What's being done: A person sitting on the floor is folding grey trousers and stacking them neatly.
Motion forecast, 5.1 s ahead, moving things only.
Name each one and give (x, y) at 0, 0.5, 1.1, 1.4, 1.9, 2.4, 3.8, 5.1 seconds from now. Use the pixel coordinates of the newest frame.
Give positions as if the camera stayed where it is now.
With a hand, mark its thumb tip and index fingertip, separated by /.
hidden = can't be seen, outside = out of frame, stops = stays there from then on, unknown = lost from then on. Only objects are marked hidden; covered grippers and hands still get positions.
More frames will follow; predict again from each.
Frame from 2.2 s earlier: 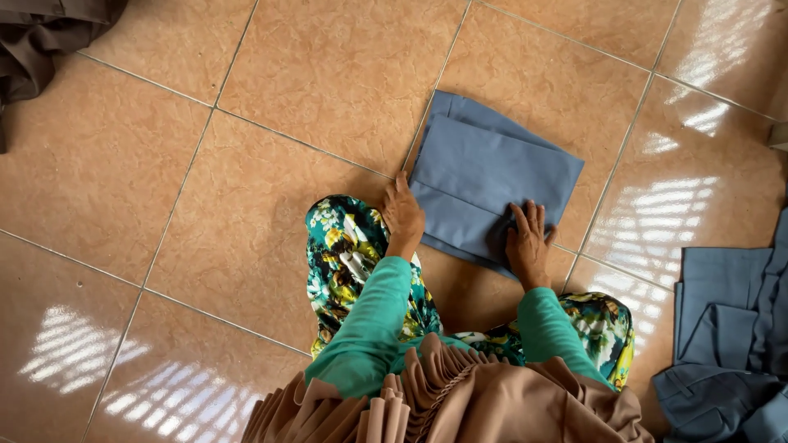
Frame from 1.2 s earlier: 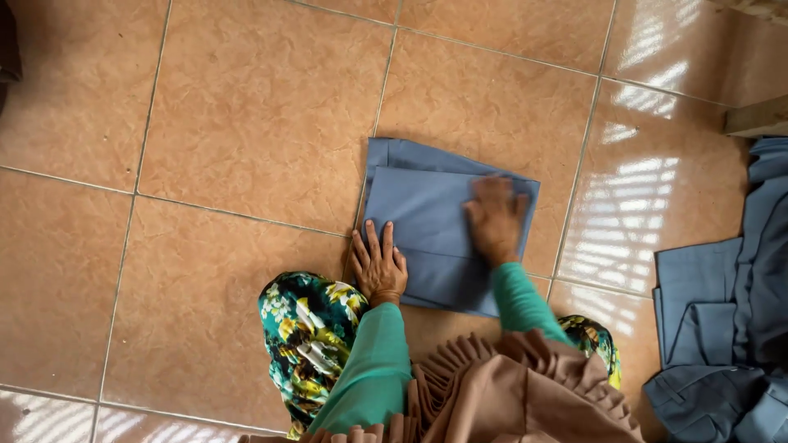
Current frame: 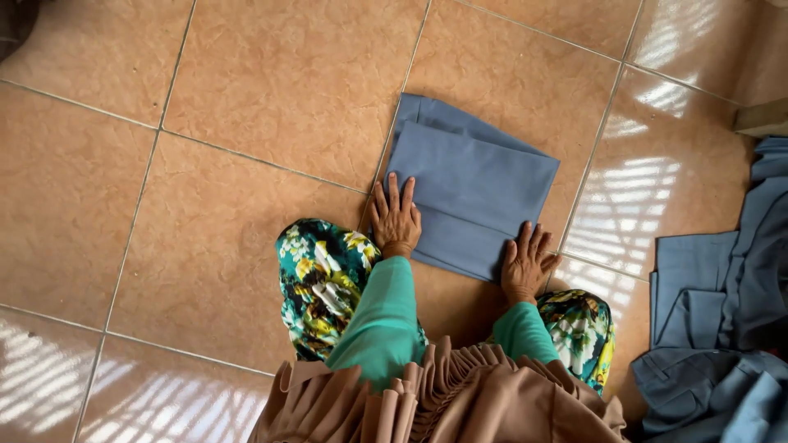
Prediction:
grey trousers: (469, 190) (467, 197) (415, 221) (470, 185) (482, 179) (487, 173) (482, 169) (229, 223)
left hand: (410, 201)/(410, 175) (414, 212)/(392, 203) (437, 211)/(399, 194) (469, 243)/(451, 265) (392, 201)/(380, 196) (471, 230)/(472, 201) (446, 226)/(418, 211) (178, 290)/(162, 273)
right hand: (509, 242)/(527, 223) (461, 282)/(484, 231) (455, 274)/(463, 255) (500, 247)/(498, 241) (514, 255)/(518, 249) (475, 231)/(493, 206) (496, 230)/(509, 228) (304, 145)/(318, 121)

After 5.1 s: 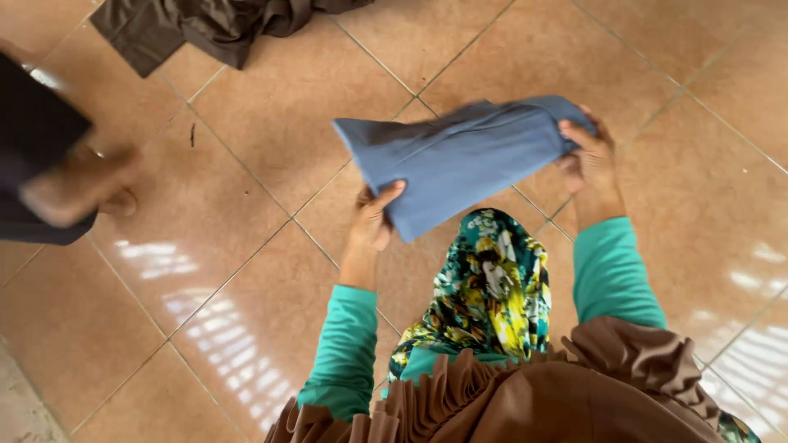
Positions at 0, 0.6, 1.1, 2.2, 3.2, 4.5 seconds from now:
grey trousers: (462, 160) (384, 166) (479, 148) stops
left hand: (403, 188)/(390, 173) (371, 244)/(349, 235) (381, 197)/(363, 175) (553, 178)/(543, 156) (765, 388)/(774, 368) outside
right hand: (562, 127)/(581, 114) (464, 173)/(477, 159) (452, 168)/(459, 149) (574, 207)/(598, 192) (772, 423)/outside outside

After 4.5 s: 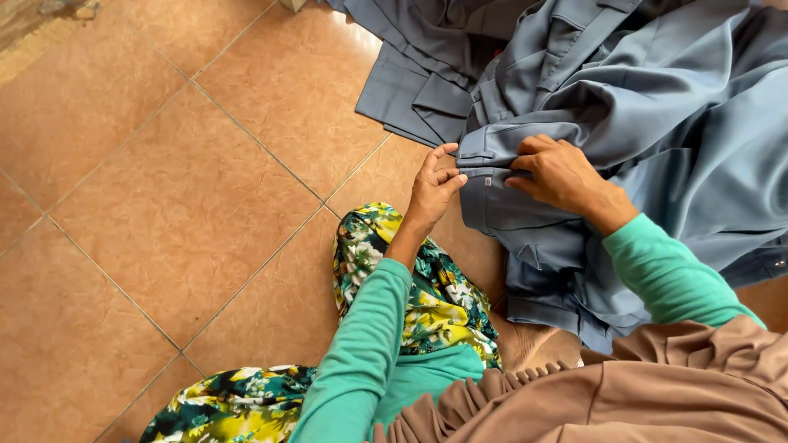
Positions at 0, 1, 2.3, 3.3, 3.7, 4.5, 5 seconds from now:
grey trousers: (597, 160) (415, 146) (214, 284) (204, 320) (195, 322) (177, 324) (187, 308)
left hand: (464, 179)/(453, 144) (227, 181)/(220, 169) (149, 398)/(160, 388) (106, 397)/(147, 371) (88, 390)/(129, 363) (29, 412)/(61, 382) (81, 435)/(118, 418)
right hand: (511, 180)/(517, 171) (408, 129)/(413, 132) (235, 312)/(235, 312) (294, 260)/(300, 260) (299, 259)/(285, 251) (304, 196)/(295, 195) (347, 239)/(336, 241)

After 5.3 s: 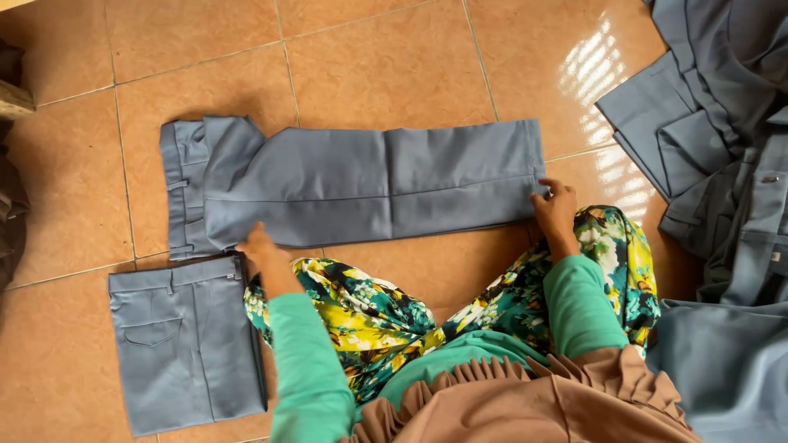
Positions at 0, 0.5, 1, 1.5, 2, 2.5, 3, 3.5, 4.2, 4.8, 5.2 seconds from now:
grey trousers: (357, 185) (358, 176) (367, 174) (365, 175) (423, 173) (422, 182) (365, 187) (363, 178) (424, 175) (410, 172) (437, 173)
left hand: (261, 212)/(247, 231) (391, 232)/(391, 220) (388, 227)/(382, 227) (385, 225)/(384, 211) (462, 205)/(451, 182) (497, 192)/(497, 187) (381, 202)/(372, 195) (375, 223)/(366, 200) (487, 250)/(477, 230) (490, 256)/(493, 251) (382, 217)/(368, 212)
right hand: (535, 197)/(539, 184) (546, 180)/(548, 160) (552, 186)/(557, 158) (525, 180)/(547, 177) (627, 153)/(620, 134) (588, 140)/(592, 98) (495, 183)/(502, 164) (509, 196)/(528, 173) (480, 146)/(486, 121) (458, 217)/(453, 186) (486, 210)/(480, 177)

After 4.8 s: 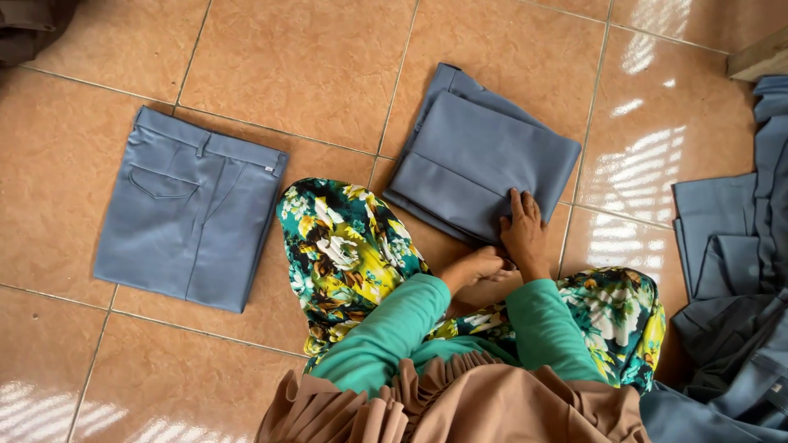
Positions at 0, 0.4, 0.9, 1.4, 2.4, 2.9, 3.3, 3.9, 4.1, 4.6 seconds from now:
grey trousers: (483, 158) (507, 171) (503, 166) (495, 174) (496, 162) (497, 186) (501, 177) (168, 161) (195, 210) (204, 212)
left hand: (508, 270)/(511, 267) (434, 184)/(423, 174) (431, 188)/(408, 172) (450, 186)/(445, 186) (500, 223)/(482, 241) (495, 239)/(477, 241) (468, 219)/(461, 215) (176, 263)/(157, 242) (206, 283)/(187, 280) (219, 294)/(168, 309)
right hand: (503, 221)/(514, 191) (531, 227)/(543, 195) (508, 227)/(529, 195) (496, 250)/(515, 203) (512, 221)/(512, 221) (558, 185)/(553, 195) (578, 140)/(586, 150) (273, 88)/(281, 80) (272, 175)/(286, 156) (287, 184)/(300, 154)

